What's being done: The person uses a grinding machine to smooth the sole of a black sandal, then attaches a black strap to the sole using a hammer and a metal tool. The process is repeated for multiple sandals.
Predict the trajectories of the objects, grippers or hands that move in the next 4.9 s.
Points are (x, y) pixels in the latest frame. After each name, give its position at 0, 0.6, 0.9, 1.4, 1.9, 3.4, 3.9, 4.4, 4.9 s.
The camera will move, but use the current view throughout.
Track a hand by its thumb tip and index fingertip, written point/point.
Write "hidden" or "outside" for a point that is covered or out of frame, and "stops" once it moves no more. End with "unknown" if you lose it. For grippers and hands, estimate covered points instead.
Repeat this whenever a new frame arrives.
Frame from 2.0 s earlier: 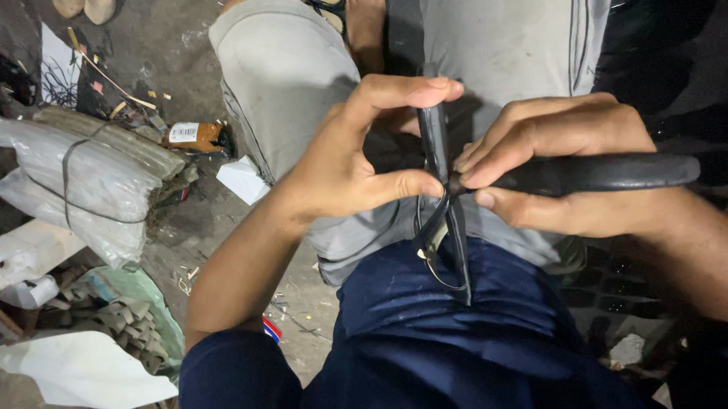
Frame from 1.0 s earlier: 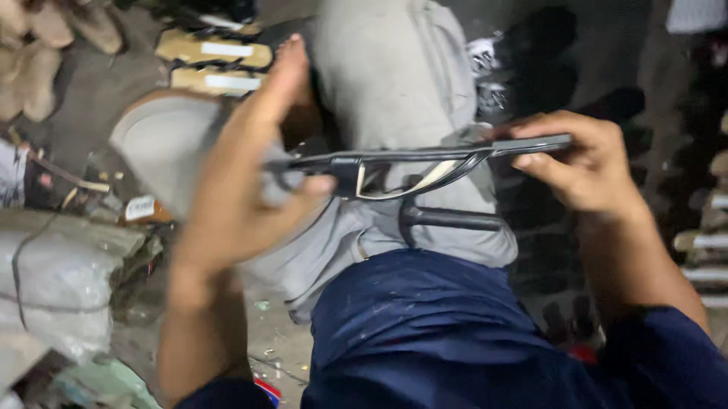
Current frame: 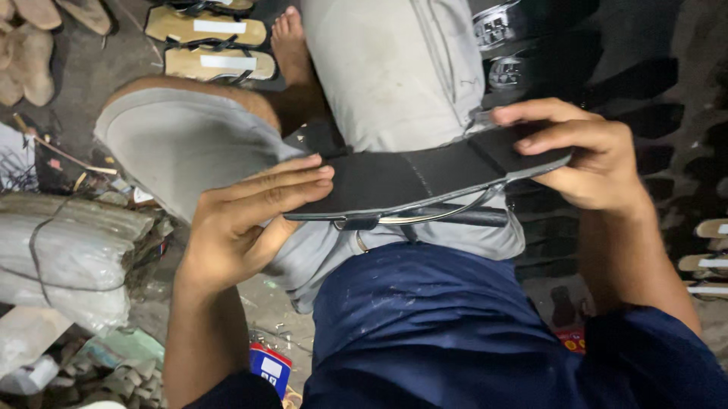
black sandal with gold buckle: (423, 180) (402, 180) (390, 183) (411, 189) (374, 87) outside outside outside outside
left hand: (298, 216)/(321, 186) (290, 222)/(313, 187) (301, 225)/(321, 187) (306, 236)/(325, 204) (314, 189)/(276, 46) (434, 19)/outside (443, 26)/(438, 15) (441, 32)/(436, 25) (443, 26)/(440, 13)
right hand: (522, 171)/(520, 150) (515, 188)/(512, 150) (466, 179)/(472, 168) (488, 200)/(499, 143) (413, 220)/(398, 163) (566, 25)/(573, 7) (601, 7)/(636, 1) outside outside

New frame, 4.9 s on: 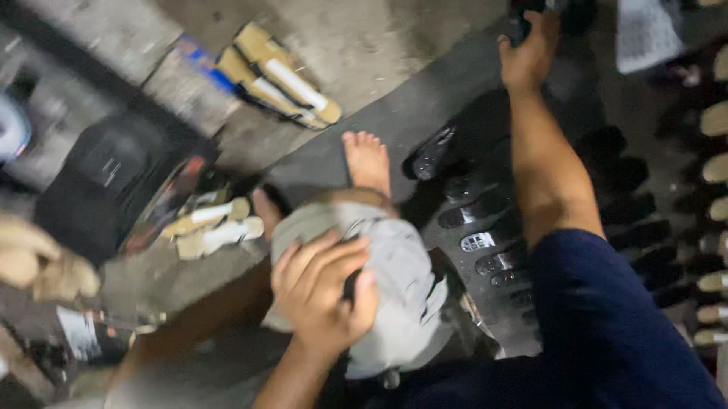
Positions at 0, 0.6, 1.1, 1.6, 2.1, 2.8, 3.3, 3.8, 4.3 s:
black sandal with gold buckle: (521, 20) outside stops
black rubber sole: (97, 187) (76, 162) (78, 134) outside outside outside outside outside (351, 273)
black sandal with gold buckle and tan underside: (290, 74) (290, 74) (290, 74) (290, 74) (290, 74) (290, 74) (290, 74) (290, 74) (258, 6)
left hand: (367, 269)/(364, 255) (65, 207)/outside (99, 193)/(8, 171) outside (37, 212)/outside (52, 232)/outside outside (31, 225)/outside (270, 307)/(271, 284)
right hand: (502, 27)/outside (69, 185)/(16, 156) (103, 155)/(31, 118) (36, 193)/outside outside (25, 138)/outside outside unknown

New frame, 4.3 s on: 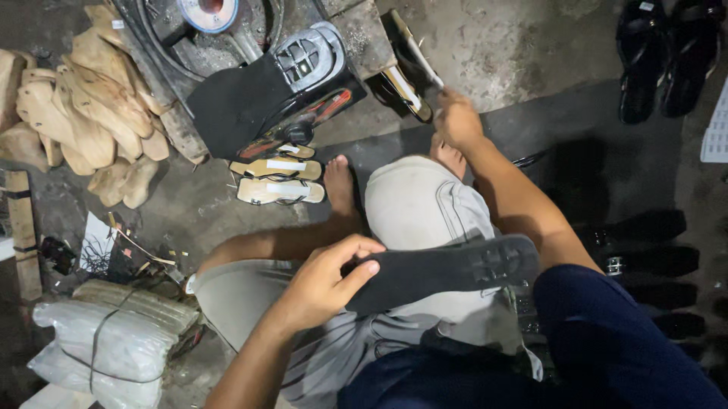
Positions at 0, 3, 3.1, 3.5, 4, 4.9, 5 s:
black rubber sole: (438, 270) (431, 293) (431, 293) (431, 293) (431, 293) (545, 232) (588, 266)
black sandal with gold buckle and tan underside: (414, 55) hidden hidden (386, 287) (391, 341) (378, 338) (368, 332)
left hand: (375, 268)/(377, 251) (260, 76)/(195, 43) (188, 88)/(126, 60) (298, 290)/(276, 243) (343, 351)/(322, 298) (327, 325)/(321, 272) (316, 325)/(302, 271)

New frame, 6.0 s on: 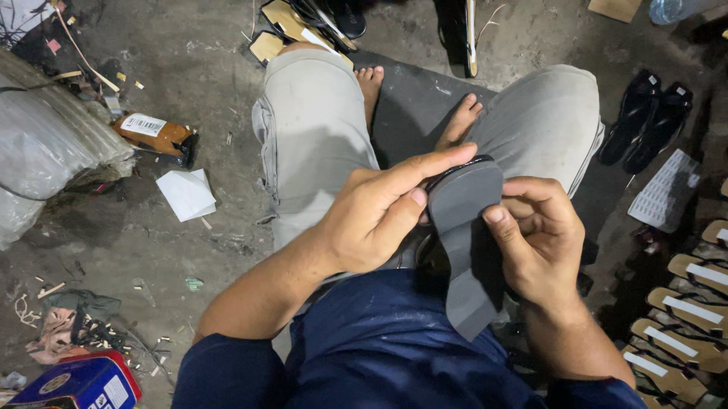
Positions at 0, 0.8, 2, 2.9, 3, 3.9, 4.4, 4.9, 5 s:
black rubber sole: (469, 244) (460, 248) (510, 224) (496, 221) (494, 221) (477, 230) (444, 169) (460, 176) (465, 176)
black sandal with gold buckle and tan underside: (438, 233) (448, 236) (505, 192) (500, 196) (498, 195) (487, 213) (444, 174) (464, 187) (470, 186)
left hand: (416, 191)/(461, 145) (441, 186)/(429, 112) (473, 270)/(450, 245) (468, 223)/(460, 186) (471, 219)/(463, 192) (468, 211)/(469, 191) (380, 131)/(371, 103) (513, 224)/(522, 192) (534, 217)/(546, 189)
right hand: (491, 209)/(502, 187) (480, 250)/(500, 210) (555, 193)/(574, 170) (556, 201)/(563, 198) (551, 206)/(559, 201) (534, 214)/(538, 200) (563, 255)/(576, 191) (525, 227)/(545, 193) (527, 229)/(546, 195)

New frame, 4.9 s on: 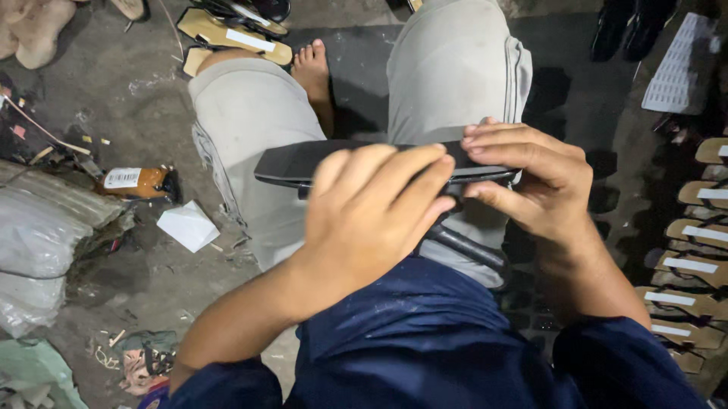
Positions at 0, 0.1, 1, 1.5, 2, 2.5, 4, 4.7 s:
black rubber sole: (381, 162) (387, 160) (422, 147) (431, 140) (562, 201) (519, 217) (454, 178) (457, 180)
black sandal with gold buckle and tan underside: (381, 176) (387, 174) (421, 160) (429, 153) (560, 220) (515, 231) (458, 198) (462, 203)
left hand: (436, 204)/(430, 170) (457, 190)/(456, 159) (482, 167)/(466, 151) (477, 167)/(462, 145) (543, 236)/(542, 199) (472, 276)/(469, 255) (408, 247)/(398, 232) (386, 254)/(389, 231)
right hand: (467, 194)/(476, 153) (468, 198)/(477, 155) (505, 177)/(501, 151) (517, 161)/(508, 146) (643, 246)/(622, 209) (525, 313)/(520, 266) (418, 239)/(429, 226) (410, 241)/(424, 228)

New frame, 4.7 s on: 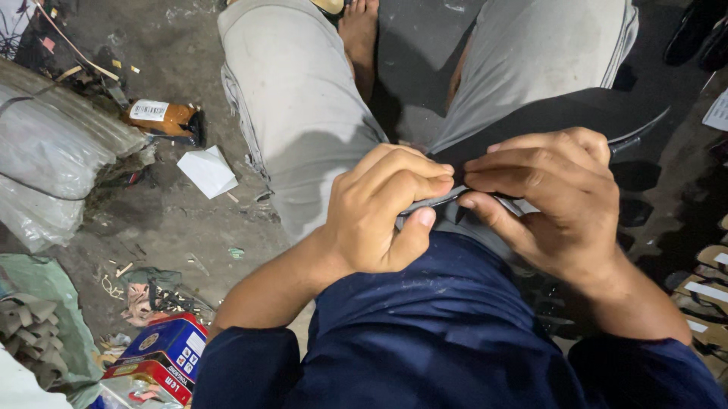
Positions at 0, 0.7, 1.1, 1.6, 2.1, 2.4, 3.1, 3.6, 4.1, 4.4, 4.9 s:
black-handled hammer: hidden hidden hidden hidden hidden hidden (507, 193) (540, 265) (541, 265) (549, 254) (545, 261)
black rubber sole: (529, 132) hidden hidden hidden hidden hidden (444, 176) (474, 173) (477, 170) (472, 169) (483, 167)
black sandal with gold buckle and tan underside: (529, 159) (494, 36) (459, 39) (420, 119) (412, 151) (414, 159) (437, 168) (459, 167) (462, 169) (457, 164) (464, 161)
left hand: (432, 206)/(439, 181) (444, 128)/(433, 68) (439, 119)/(445, 79) (399, 117)/(402, 99) (377, 111)/(396, 82) (381, 109)/(383, 57) (454, 147)/(451, 52) (437, 236)/(474, 91) (453, 239)/(474, 94) (459, 232)/(475, 110) (466, 234)/(481, 133)
right hand: (456, 198)/(476, 184) (489, 118)/(493, 76) (456, 121)/(458, 93) (443, 159)/(437, 136) (452, 181)/(443, 163) (449, 182)/(445, 166) (519, 223)/(513, 179) (492, 260)/(497, 248) (482, 255)/(483, 246) (490, 258)/(495, 247) (485, 257)/(486, 248)

